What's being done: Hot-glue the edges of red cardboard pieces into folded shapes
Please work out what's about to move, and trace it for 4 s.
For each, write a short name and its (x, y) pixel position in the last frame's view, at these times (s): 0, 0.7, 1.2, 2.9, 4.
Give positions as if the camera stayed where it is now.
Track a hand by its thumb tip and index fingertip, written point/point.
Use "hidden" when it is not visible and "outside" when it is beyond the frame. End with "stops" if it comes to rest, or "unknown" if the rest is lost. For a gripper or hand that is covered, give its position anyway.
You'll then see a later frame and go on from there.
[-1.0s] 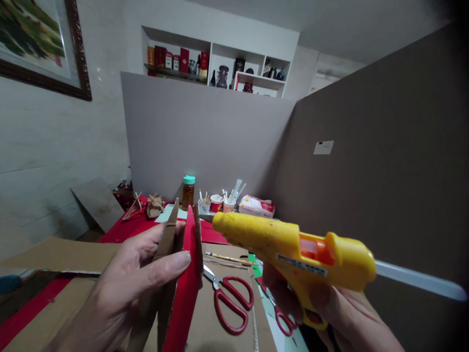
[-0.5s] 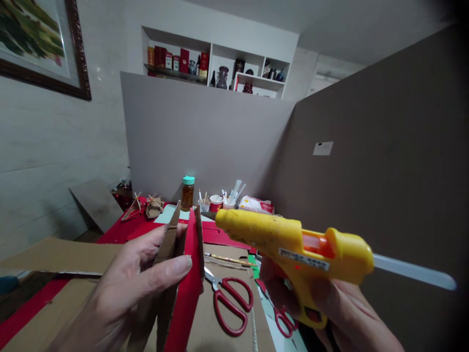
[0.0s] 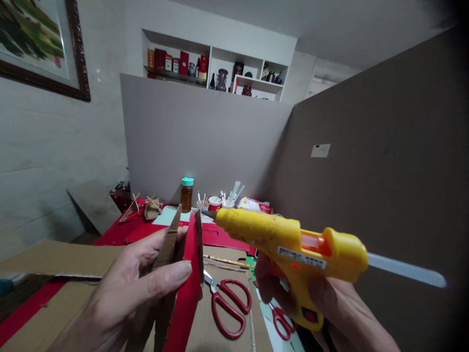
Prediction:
yellow hot glue gun: (293, 248) (293, 248) (295, 250) (296, 258) (294, 256)
right hand: (313, 272)/(259, 272) (305, 267)/(265, 279) (307, 270)/(274, 295) (314, 283)/(265, 297) (309, 279)/(262, 295)

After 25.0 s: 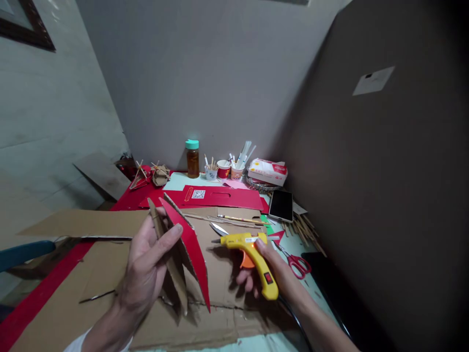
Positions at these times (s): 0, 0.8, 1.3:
red and brown cardboard assembly: (182, 250) (192, 253) (206, 263)
left hand: (181, 219)/(179, 207) (193, 232)/(190, 221) (209, 241)/(209, 238)
right hand: (254, 235)/(235, 256) (205, 269)/(211, 263) (235, 264)/(224, 259)

